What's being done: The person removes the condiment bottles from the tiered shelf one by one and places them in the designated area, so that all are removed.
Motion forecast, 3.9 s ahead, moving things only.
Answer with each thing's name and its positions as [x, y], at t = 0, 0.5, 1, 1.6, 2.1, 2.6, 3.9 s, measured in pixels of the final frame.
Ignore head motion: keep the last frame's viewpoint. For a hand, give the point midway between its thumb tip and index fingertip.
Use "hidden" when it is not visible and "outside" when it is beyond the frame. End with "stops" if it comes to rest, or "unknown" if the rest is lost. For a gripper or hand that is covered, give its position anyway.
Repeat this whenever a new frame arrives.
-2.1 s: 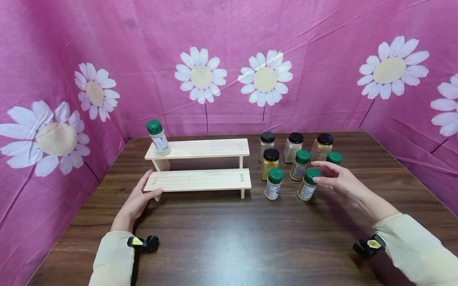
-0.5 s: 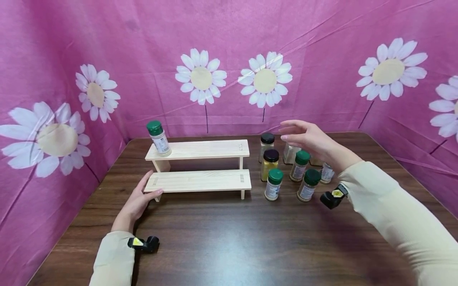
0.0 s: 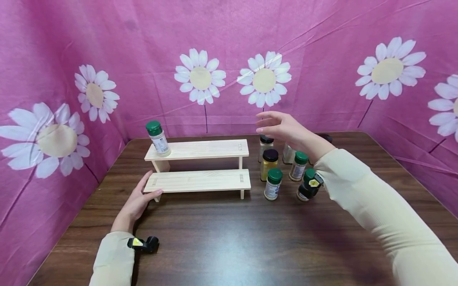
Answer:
right hand: [262, 122] [241, 121] [220, 120] [205, 122] [190, 127] [182, 130] [164, 135]

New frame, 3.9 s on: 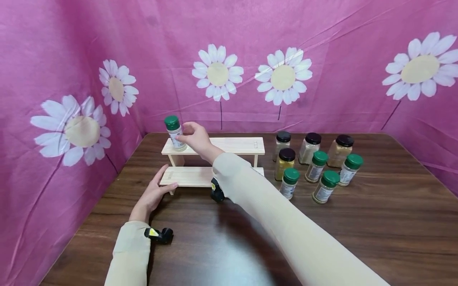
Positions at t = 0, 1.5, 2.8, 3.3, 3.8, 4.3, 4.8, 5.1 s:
green-capped spice bottle with white label: [175, 133] [175, 134] [189, 129] [200, 126] [212, 131] [230, 131] [250, 131] [261, 130]
right hand: [181, 131] [173, 129] [185, 124] [198, 121] [212, 124] [231, 124] [252, 123] [265, 123]

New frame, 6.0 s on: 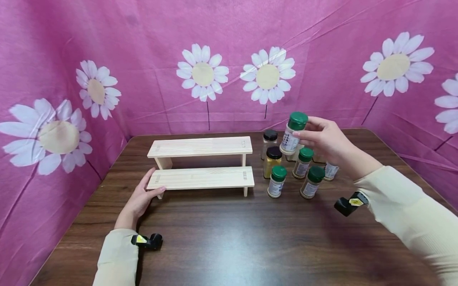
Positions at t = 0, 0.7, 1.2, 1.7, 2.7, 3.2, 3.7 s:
green-capped spice bottle with white label: [293, 133] [324, 134] [343, 143] [348, 157] [346, 178] [345, 182] hidden
right hand: [298, 125] [333, 128] [353, 138] [362, 154] [358, 176] [356, 180] unknown

